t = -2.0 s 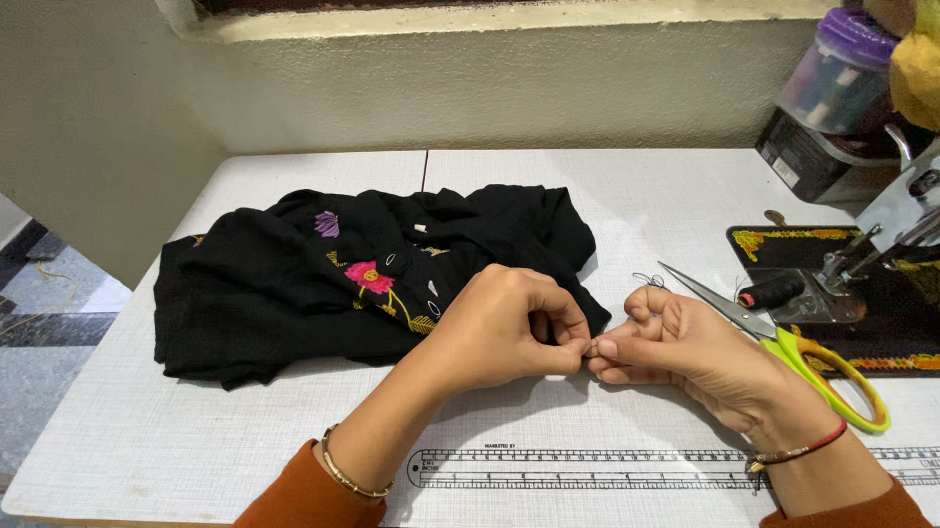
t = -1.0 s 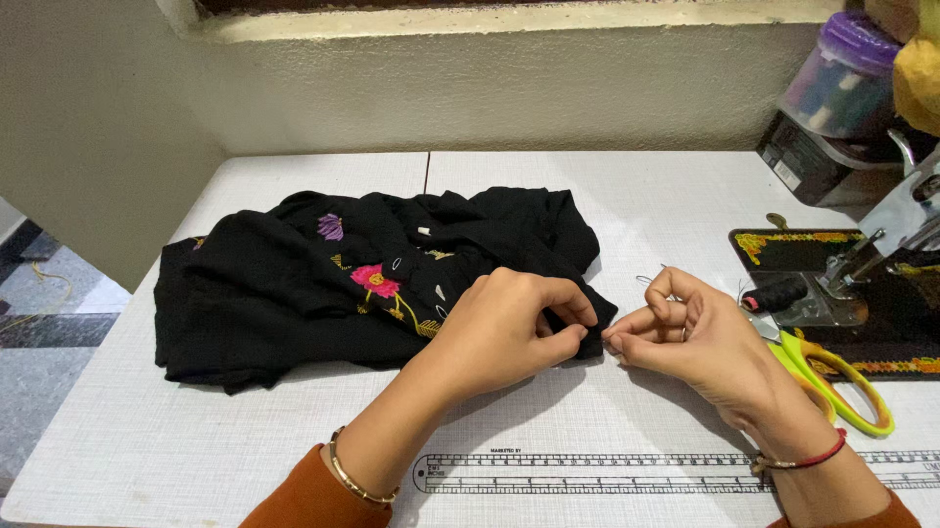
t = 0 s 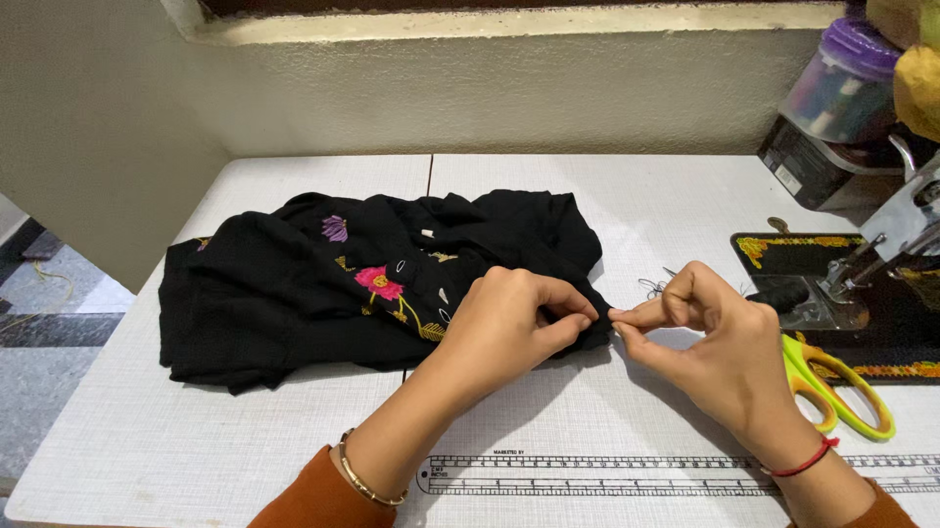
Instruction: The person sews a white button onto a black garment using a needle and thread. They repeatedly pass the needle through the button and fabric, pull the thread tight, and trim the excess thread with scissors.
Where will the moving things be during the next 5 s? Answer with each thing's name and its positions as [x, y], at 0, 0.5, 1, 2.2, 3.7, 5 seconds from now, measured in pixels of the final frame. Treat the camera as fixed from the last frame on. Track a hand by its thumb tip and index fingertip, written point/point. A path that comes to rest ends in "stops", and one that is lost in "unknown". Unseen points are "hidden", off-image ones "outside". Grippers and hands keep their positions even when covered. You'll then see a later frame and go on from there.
sewing needle with black thread: [609, 318] [605, 314] [604, 318] [609, 321] [612, 354] [592, 333]
left hand: [582, 325]/[590, 313] [593, 321]/[596, 312] [597, 319]/[592, 324] [579, 320]/[576, 316] [540, 351]/[535, 347] [566, 328]/[568, 326]
right hand: [628, 326]/[674, 328] [627, 319]/[684, 322] [624, 325]/[680, 325] [633, 327]/[667, 328] [629, 362]/[669, 347] [619, 343]/[621, 316]

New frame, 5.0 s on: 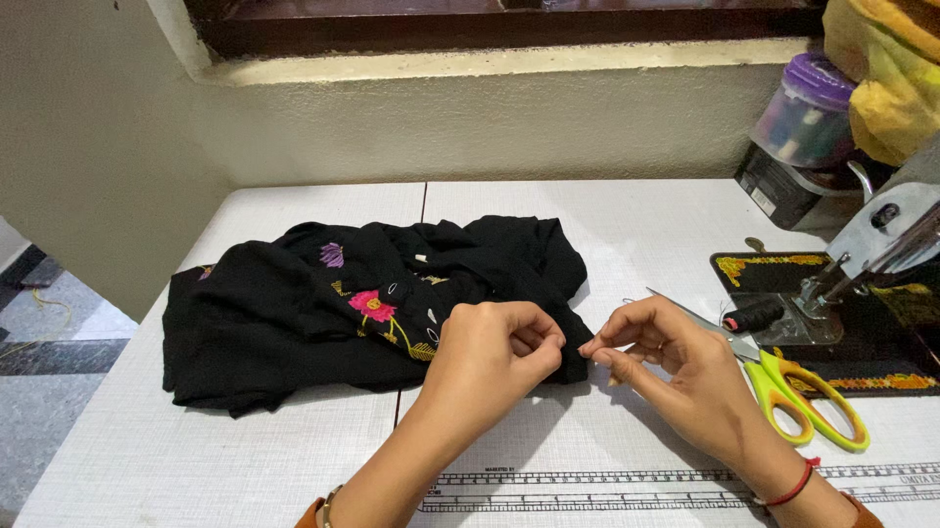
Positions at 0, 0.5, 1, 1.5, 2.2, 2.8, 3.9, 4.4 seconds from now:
left hand: [553, 346]/[555, 344] [561, 339]/[565, 345] [567, 333]/[566, 339] [567, 345]/[569, 348] [589, 372]/[581, 361] [595, 383]/[584, 372] [581, 391]/[586, 371] [554, 417]/[583, 376]

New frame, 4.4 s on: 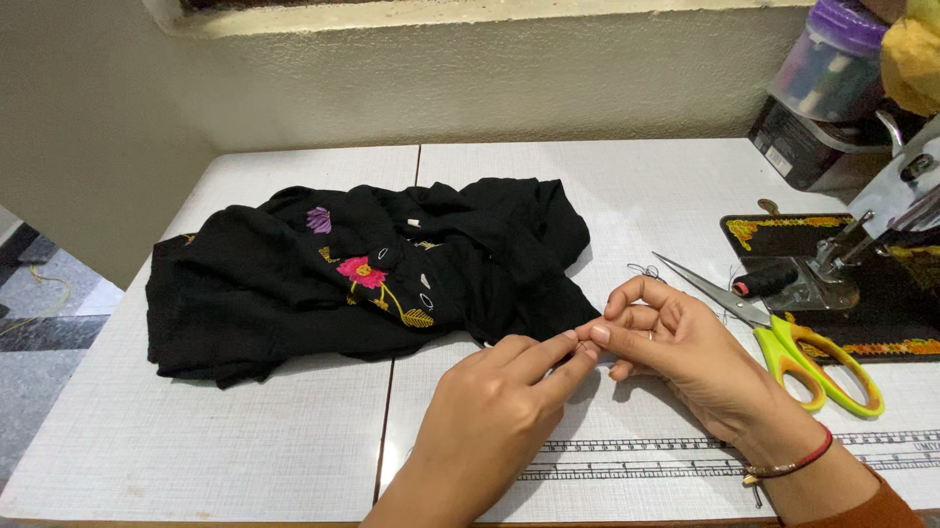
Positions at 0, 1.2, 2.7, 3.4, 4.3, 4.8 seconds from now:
left hand: [553, 391]/[584, 349] [556, 400]/[582, 355] [578, 345]/[580, 340] [574, 344]/[569, 333] [563, 353]/[560, 347] [561, 360]/[562, 348]
right hand: [606, 332]/[614, 320] [601, 342]/[614, 312] [587, 356]/[624, 298] [593, 350]/[631, 298] [596, 350]/[623, 303] [588, 353]/[623, 306]

